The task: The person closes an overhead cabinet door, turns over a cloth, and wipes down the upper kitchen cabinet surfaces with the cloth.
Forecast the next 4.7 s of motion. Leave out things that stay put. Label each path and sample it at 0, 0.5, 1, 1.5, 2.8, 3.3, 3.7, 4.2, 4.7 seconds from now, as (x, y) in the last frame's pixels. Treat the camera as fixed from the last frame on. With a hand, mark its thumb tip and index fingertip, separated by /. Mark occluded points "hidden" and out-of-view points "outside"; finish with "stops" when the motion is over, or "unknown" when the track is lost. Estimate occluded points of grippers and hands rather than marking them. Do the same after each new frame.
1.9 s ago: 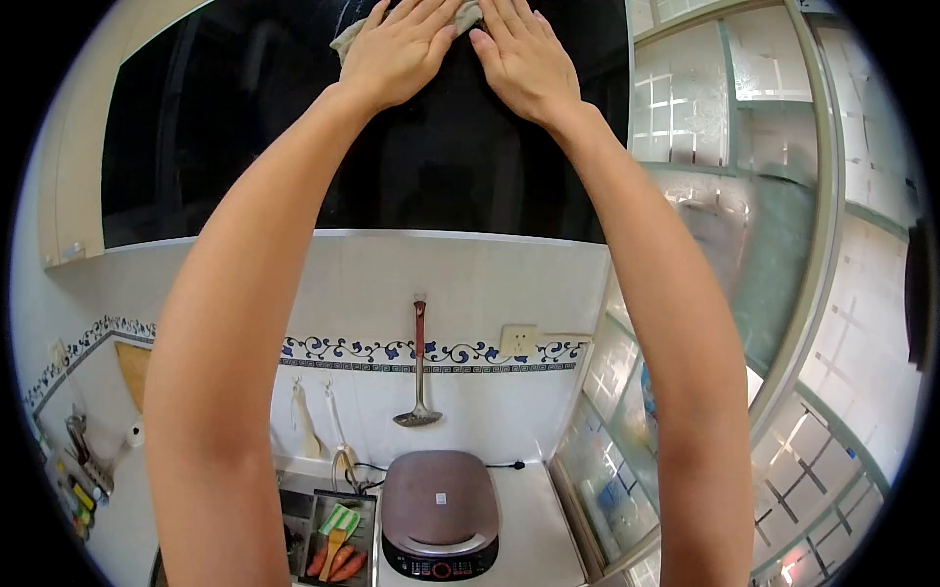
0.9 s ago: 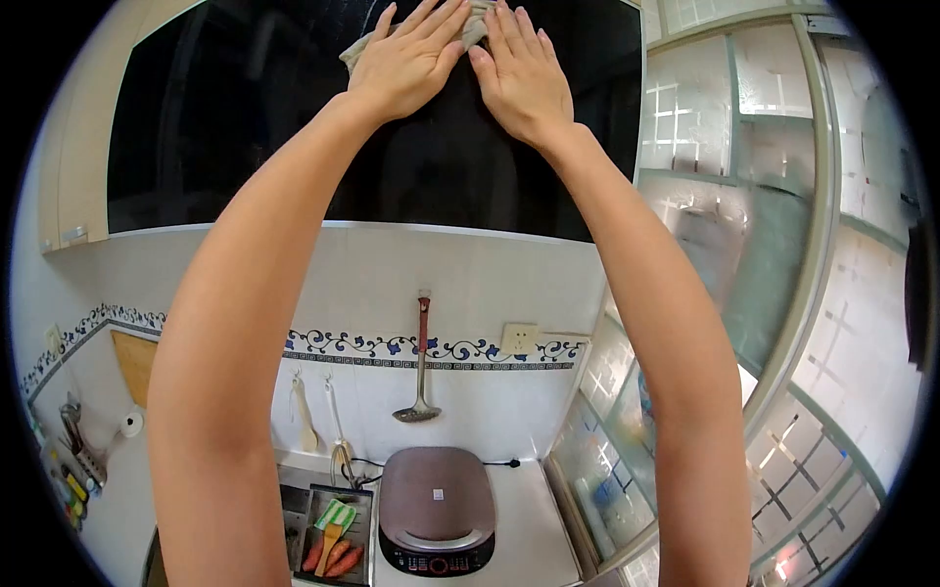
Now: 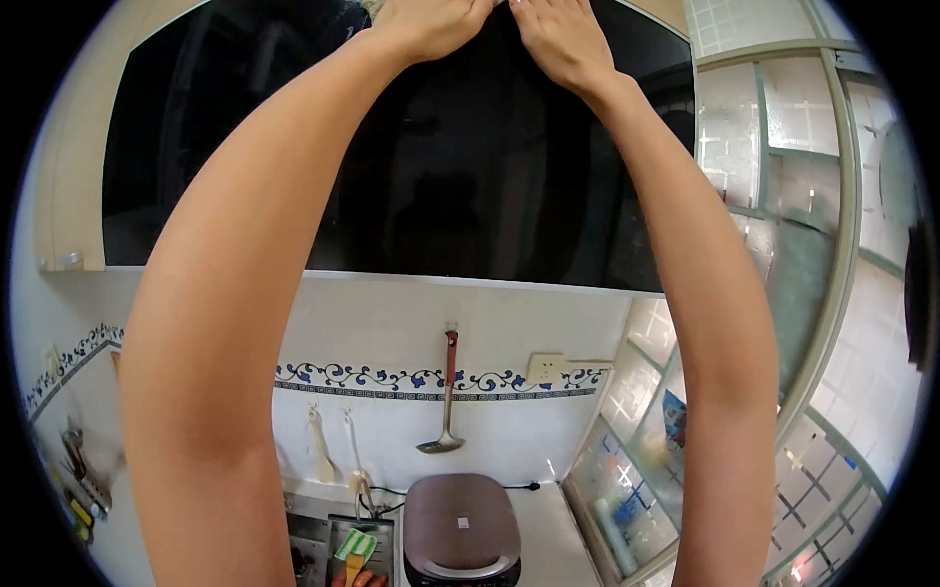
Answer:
grey-beige cleaning cloth: (373, 6) (365, 4) (469, 0) (442, 31) (413, 37) (405, 14) (279, 36) (274, 14) outside
left hand: (489, 1)/outside outside (457, 13)/outside (429, 52)/(445, 14) (392, 51)/(405, 1) (393, 21)/outside outside outside (357, 4)/outside
right hand: (514, 4)/outside outside (475, 17)/outside (444, 58)/(470, 9) unknown

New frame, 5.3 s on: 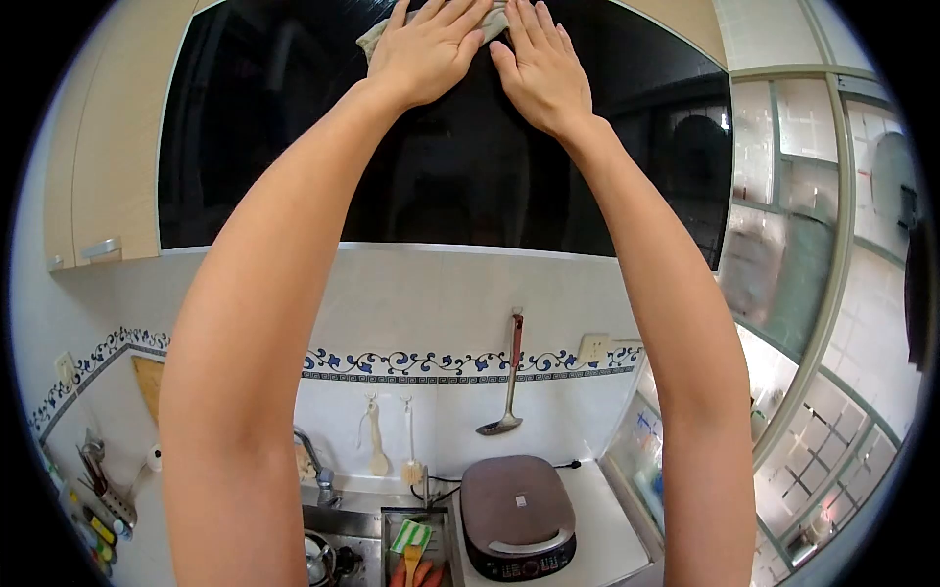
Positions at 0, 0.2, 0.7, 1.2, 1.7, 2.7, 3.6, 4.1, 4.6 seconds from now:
grey-beige cleaning cloth: (489, 22) (485, 34) (469, 54) (456, 65) (450, 50) outside outside (396, 1) (379, 23)

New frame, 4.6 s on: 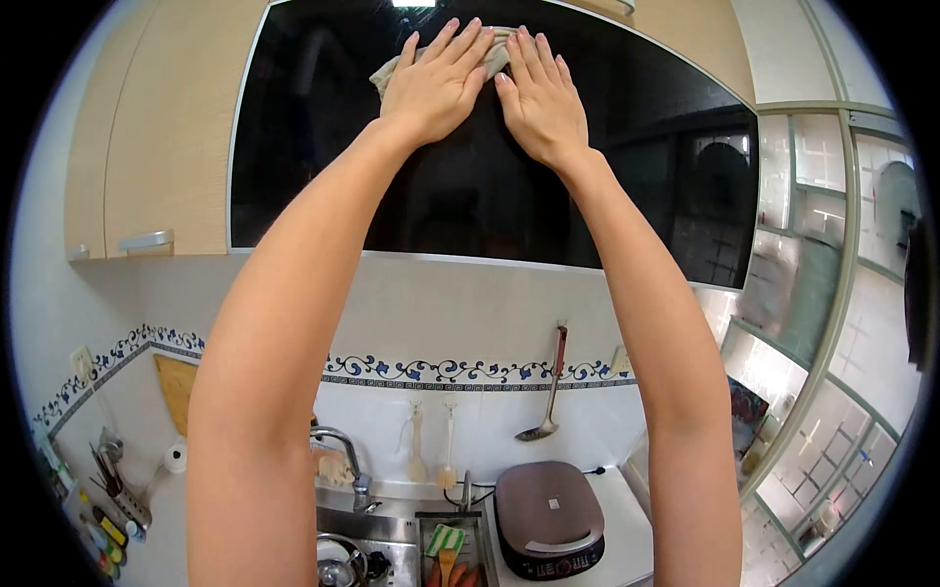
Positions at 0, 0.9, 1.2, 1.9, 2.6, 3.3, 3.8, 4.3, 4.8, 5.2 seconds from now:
grey-beige cleaning cloth: (492, 54) (466, 88) (464, 71) (456, 13) (446, 2) (425, 18) (399, 41) (374, 70) (359, 82) (346, 61)
left hand: (481, 70)/(490, 29) (456, 103)/(469, 60) (451, 85)/(467, 44) (440, 26)/outside (435, 12)/outside unknown

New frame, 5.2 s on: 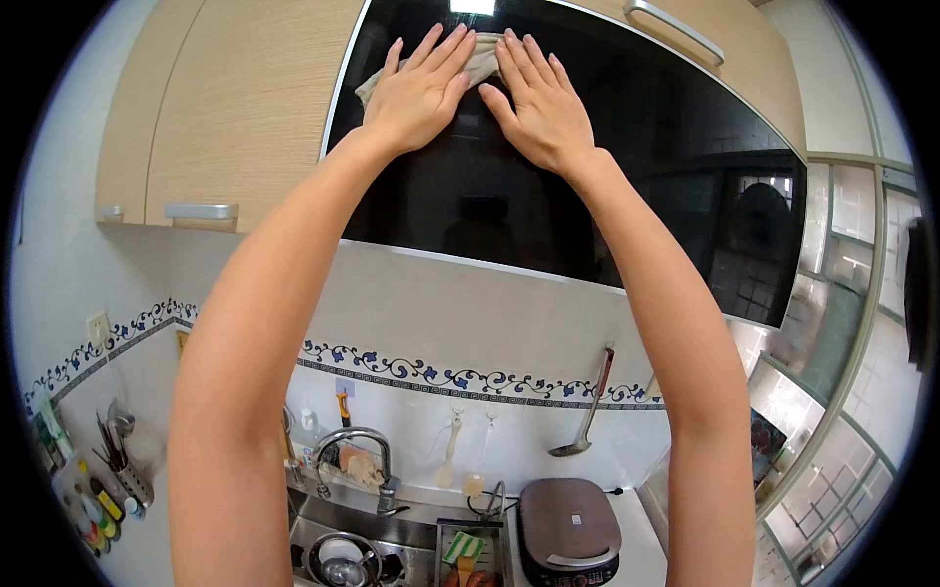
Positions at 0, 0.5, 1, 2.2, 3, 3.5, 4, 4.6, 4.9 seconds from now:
grey-beige cleaning cloth: (476, 62) (471, 33) (467, 15) (451, 12) (438, 66) (426, 104) (420, 133) (420, 161) (436, 184)
right hand: (482, 91)/(500, 41) (474, 60)/(494, 13) unknown

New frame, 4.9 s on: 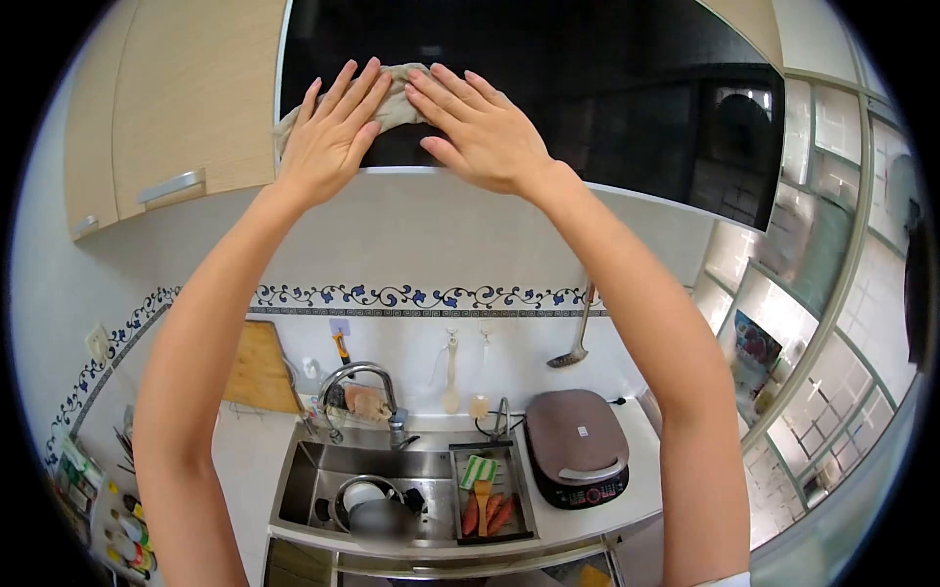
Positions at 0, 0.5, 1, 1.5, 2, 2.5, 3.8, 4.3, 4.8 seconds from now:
grey-beige cleaning cloth: (391, 103) (427, 115) (447, 115) (395, 106) (312, 108) (263, 106) (226, 52) (225, 36) (218, 23)
left hand: (369, 120)/(386, 74) (406, 137)/(420, 86) (437, 139)/(441, 86) (388, 132)/(387, 79) (309, 136)/(305, 84) (262, 126)/(255, 82) (223, 72)/(224, 34) (218, 50)/(219, 17) (213, 37)/(213, 6)
right hand: (423, 138)/(412, 86) (465, 159)/(446, 102) (485, 155)/(465, 100) (428, 142)/(415, 85) unknown

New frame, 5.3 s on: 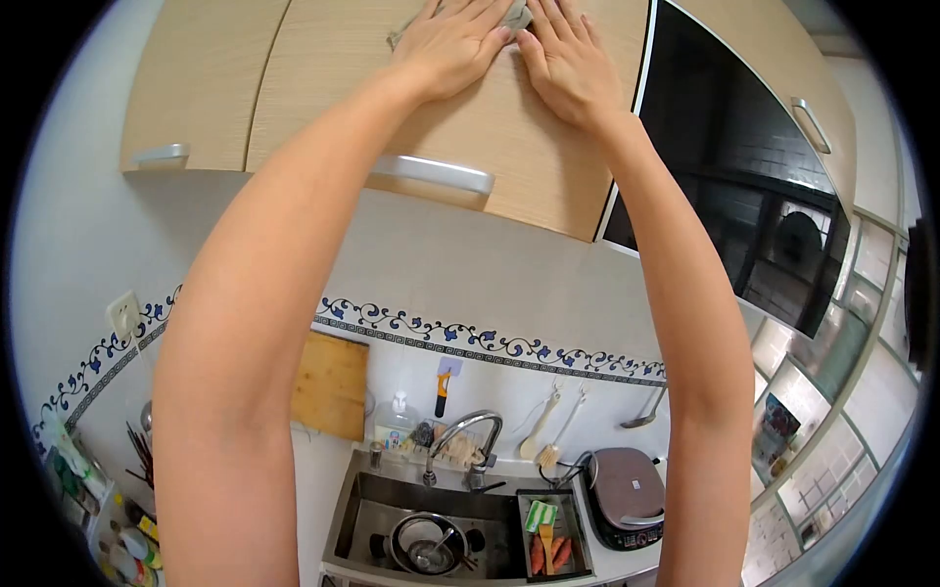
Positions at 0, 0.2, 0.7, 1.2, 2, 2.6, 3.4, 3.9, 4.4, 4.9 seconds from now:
grey-beige cleaning cloth: (515, 15) (503, 25) (473, 54) (467, 54) (457, 53) (418, 47) (374, 15) outside outside outside
left hand: (513, 35)/outside (499, 43)/outside (464, 63)/(454, 16) (436, 68)/(429, 19) unknown
right hand: (521, 37)/outside (513, 47)/(527, 6) (493, 72)/(502, 23) (480, 77)/(489, 30) (468, 93)/(471, 39) (430, 82)/(433, 31) (388, 34)/outside (389, 11)/outside outside outside

